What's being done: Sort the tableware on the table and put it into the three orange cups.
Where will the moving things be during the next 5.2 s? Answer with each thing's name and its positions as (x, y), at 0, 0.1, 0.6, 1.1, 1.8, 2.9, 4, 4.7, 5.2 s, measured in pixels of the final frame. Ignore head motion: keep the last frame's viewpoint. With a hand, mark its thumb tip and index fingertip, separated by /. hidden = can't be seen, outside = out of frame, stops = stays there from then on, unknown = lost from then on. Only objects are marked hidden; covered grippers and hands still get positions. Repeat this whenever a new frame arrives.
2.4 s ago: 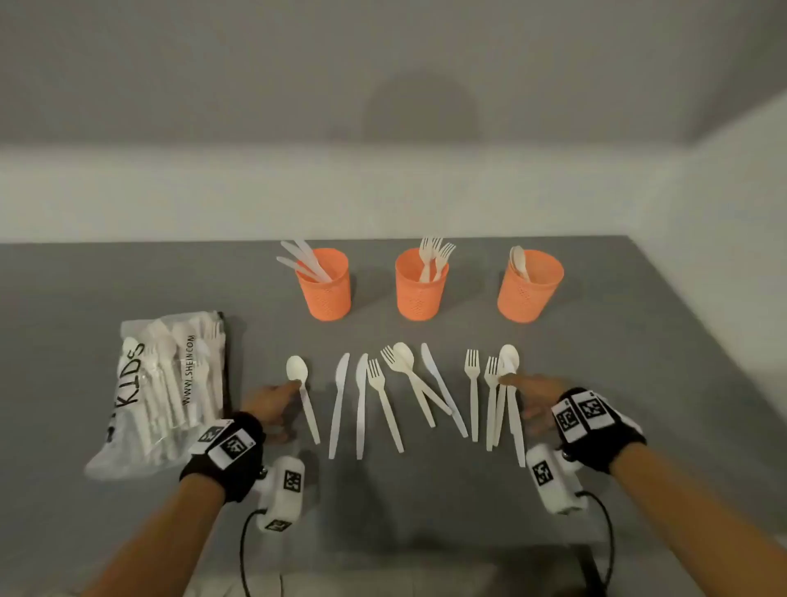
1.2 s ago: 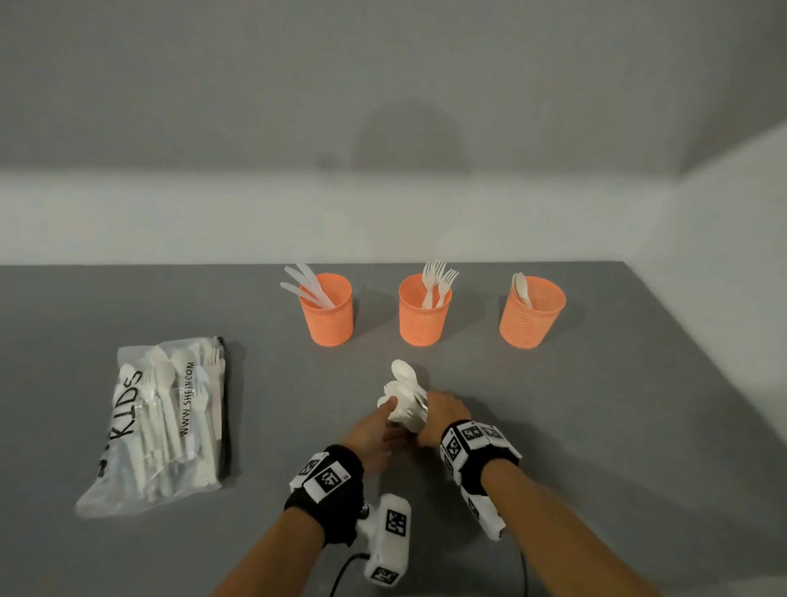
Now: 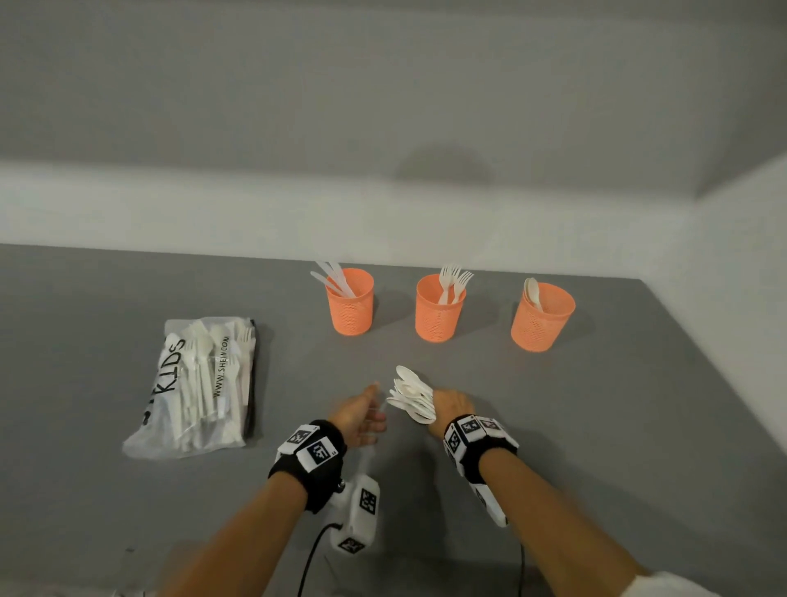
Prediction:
bunch of white plastic cutlery: (413, 395) (413, 393) (424, 304) (428, 297) (416, 314) (452, 302) (447, 284) (444, 266) (440, 255)
bunch of white plastic knives: hidden hidden hidden hidden hidden (411, 273) (404, 233) (403, 251) (420, 198)
left hand: (378, 383)/(382, 405) (376, 380)/(381, 403) (377, 354)/(406, 383) (400, 357)/(420, 356) (407, 332)/(429, 358) (423, 250)/(436, 273) (424, 240)/(417, 242) (406, 215)/(418, 237) (443, 203)/(432, 211)
right hand: (426, 409)/(433, 408) (422, 409)/(432, 407) (406, 310)/(407, 308) (399, 299)/(411, 294) (387, 324)/(388, 322) (428, 308)/(417, 306) (421, 286)/(425, 281) (426, 269)/(425, 267) (433, 264)/(427, 255)

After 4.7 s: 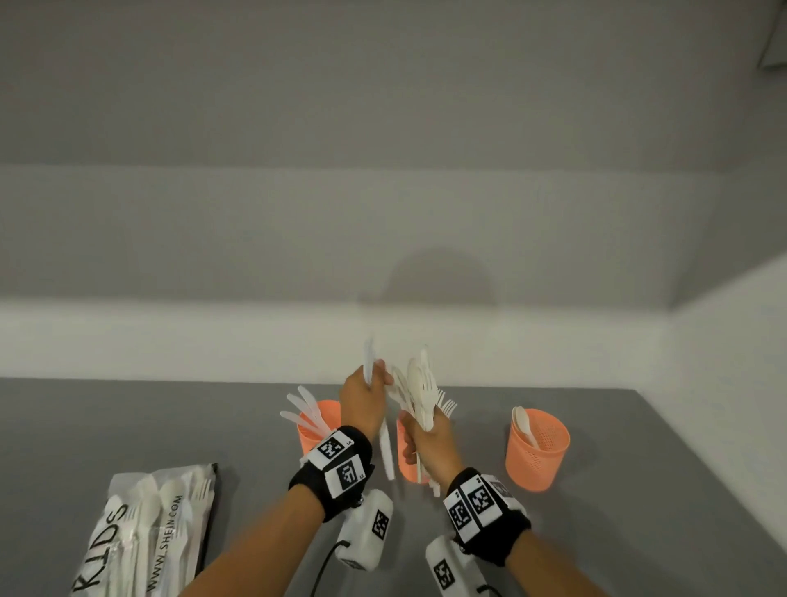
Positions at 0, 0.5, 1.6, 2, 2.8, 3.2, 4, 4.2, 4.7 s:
bunch of white plastic cutlery: (422, 406) (416, 394) (427, 390) (435, 391) (480, 337) (498, 340) (504, 349) (507, 355) (501, 349)
bunch of white plastic knives: (375, 396) (390, 340) (302, 351) (329, 410) hidden hidden hidden hidden hidden
bunch of white plastic forks: hidden hidden hidden hidden (447, 306) (461, 295) (448, 326) (432, 338) (454, 348)
left hand: (377, 357)/(391, 379) (415, 343)/(403, 353) (314, 315)/(313, 344) (340, 366)/(331, 369) (449, 309)/(455, 324) (472, 299)/(472, 298) (449, 314)/(456, 315) (431, 329)/(442, 326) (489, 337)/(475, 352)
right hand: (401, 411)/(401, 409) (409, 404)/(403, 394) (403, 384)/(413, 395) (413, 380)/(416, 392) (461, 329)/(448, 334) (477, 337)/(471, 332) (485, 338)/(476, 347) (488, 349)/(483, 352) (499, 368)/(502, 364)

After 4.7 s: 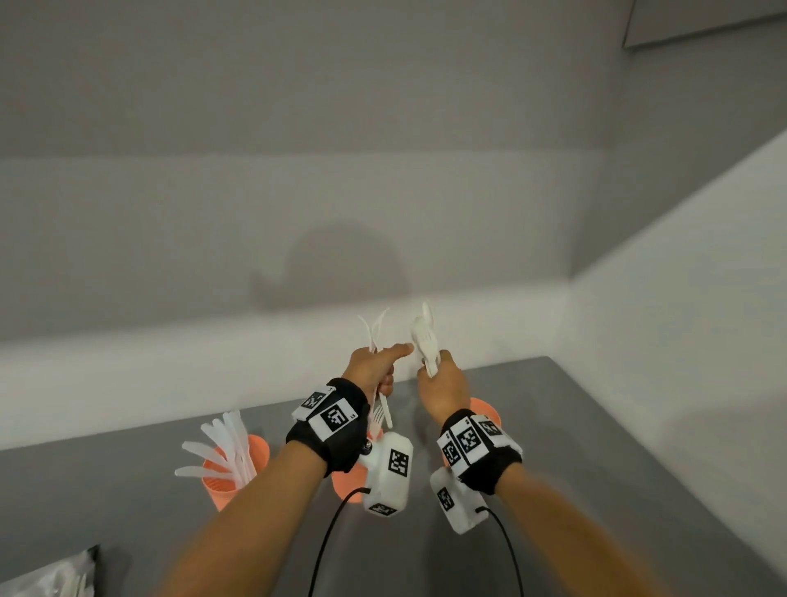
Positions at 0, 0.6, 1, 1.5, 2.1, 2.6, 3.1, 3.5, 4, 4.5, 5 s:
bunch of white plastic cutlery: (427, 345) (419, 381) (432, 355) (410, 362) (399, 358) (409, 366) (416, 356) (415, 350) (423, 393) (492, 362) (469, 405)
bunch of white plastic forks: (376, 354) (388, 353) (371, 358) (378, 358) (367, 355) (366, 359) (376, 355) (343, 354) (390, 357) (320, 355) (339, 398)
left hand: (412, 337)/(400, 355) (428, 348)/(418, 362) (401, 340)/(392, 361) (392, 344)/(398, 358) (392, 349)/(390, 350) (378, 351)/(389, 359) (392, 349)/(387, 351) (369, 340)/(366, 356) (427, 355)/(416, 367) (333, 329)/(338, 356) (357, 393)/(348, 382)
right hand: (427, 366)/(429, 361) (397, 381)/(392, 384) (406, 359)/(410, 357) (401, 357)/(392, 369) (390, 354)/(379, 356) (403, 358)/(383, 377) (405, 360)/(390, 366) (411, 361)/(403, 376) (399, 379)/(395, 390) (468, 347)/(480, 368) (460, 389)/(469, 376)

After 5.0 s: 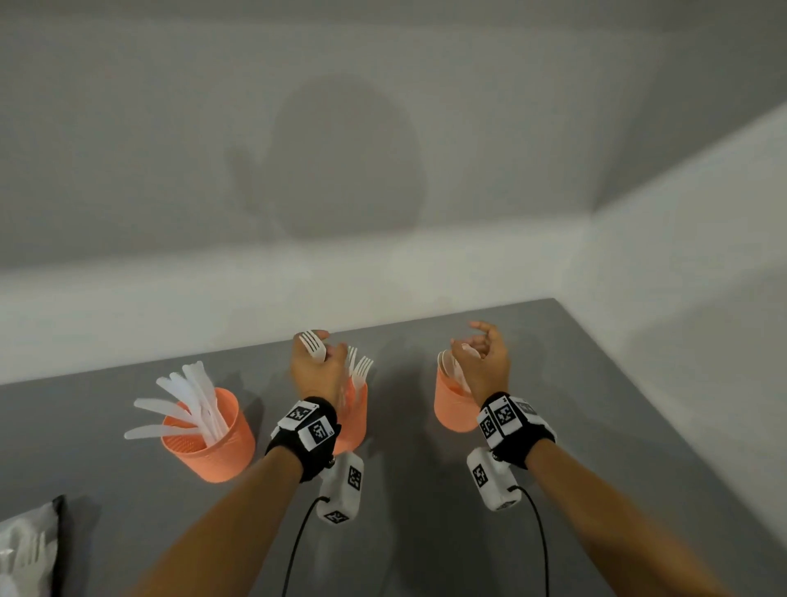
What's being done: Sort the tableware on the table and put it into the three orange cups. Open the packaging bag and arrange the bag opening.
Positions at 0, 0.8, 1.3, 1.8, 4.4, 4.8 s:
translucent plastic zip bag: (30, 551) (30, 551) (30, 551) (30, 551) hidden (361, 584)
left hand: (337, 344)/(327, 333) (326, 367)/(325, 386) (299, 349)/(290, 336) outside unknown
right hand: (456, 341)/(467, 327) (438, 347)/(456, 330) (405, 339)/(422, 309) (19, 574)/(75, 577) unknown

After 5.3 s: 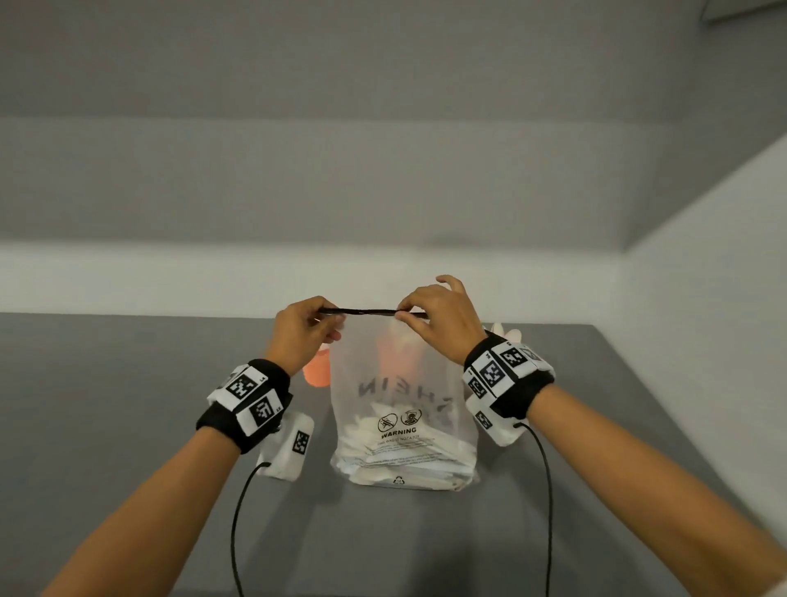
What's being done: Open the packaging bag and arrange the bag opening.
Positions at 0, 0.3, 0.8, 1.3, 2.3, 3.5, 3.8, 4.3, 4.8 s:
translucent plastic zip bag: (401, 406) (407, 404) (409, 413) (413, 411) (414, 424) (418, 438) (408, 440) (408, 453) (401, 446)
left hand: (335, 317)/(339, 320) (327, 319)/(331, 319) (342, 322)/(343, 330) (413, 319)/(376, 312) (344, 364)/(350, 364) (390, 440)/(370, 449) (344, 406)/(356, 417) (372, 425)/(377, 447) (375, 416)/(352, 405)
right hand: (398, 308)/(401, 309) (499, 314)/(498, 317) (479, 331)/(484, 332) (474, 330)/(486, 327) (446, 393)/(457, 405) (469, 392)/(467, 393) (454, 396)/(439, 402) (457, 405)/(447, 412) (433, 400)/(436, 413)

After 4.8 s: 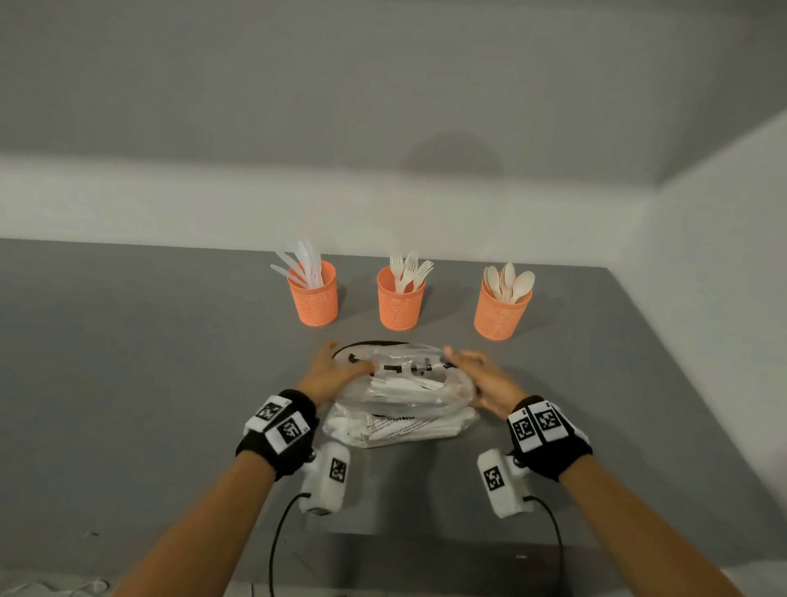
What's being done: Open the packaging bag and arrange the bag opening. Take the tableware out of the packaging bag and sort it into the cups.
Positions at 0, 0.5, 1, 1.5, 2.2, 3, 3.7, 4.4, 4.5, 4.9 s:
translucent plastic zip bag: (402, 396) (405, 372) (401, 372) (404, 378) (411, 365) (401, 364) (416, 364) (276, 353) (264, 354) (263, 347)
bunch of white plastic cutlery: hidden hidden hidden hidden (402, 358) (400, 357) (415, 346) (300, 297) (304, 283) (329, 225)
left hand: (373, 362)/(348, 348) (343, 318)/(352, 344) (356, 350)/(356, 331) (360, 396)/(356, 345) (366, 360)/(376, 321) (361, 357)/(376, 320) (378, 344)/(388, 326) (221, 336)/(232, 328) (207, 331)/(210, 323) (286, 255)/(311, 272)
right hand: (438, 347)/(439, 359) (461, 346)/(451, 346) (435, 347)/(439, 362) (450, 396)/(445, 341) (422, 390)/(423, 357) (407, 377)/(418, 360) (402, 345)/(415, 339) (289, 316)/(289, 320) (282, 278)/(284, 280) (311, 210)/(312, 218)

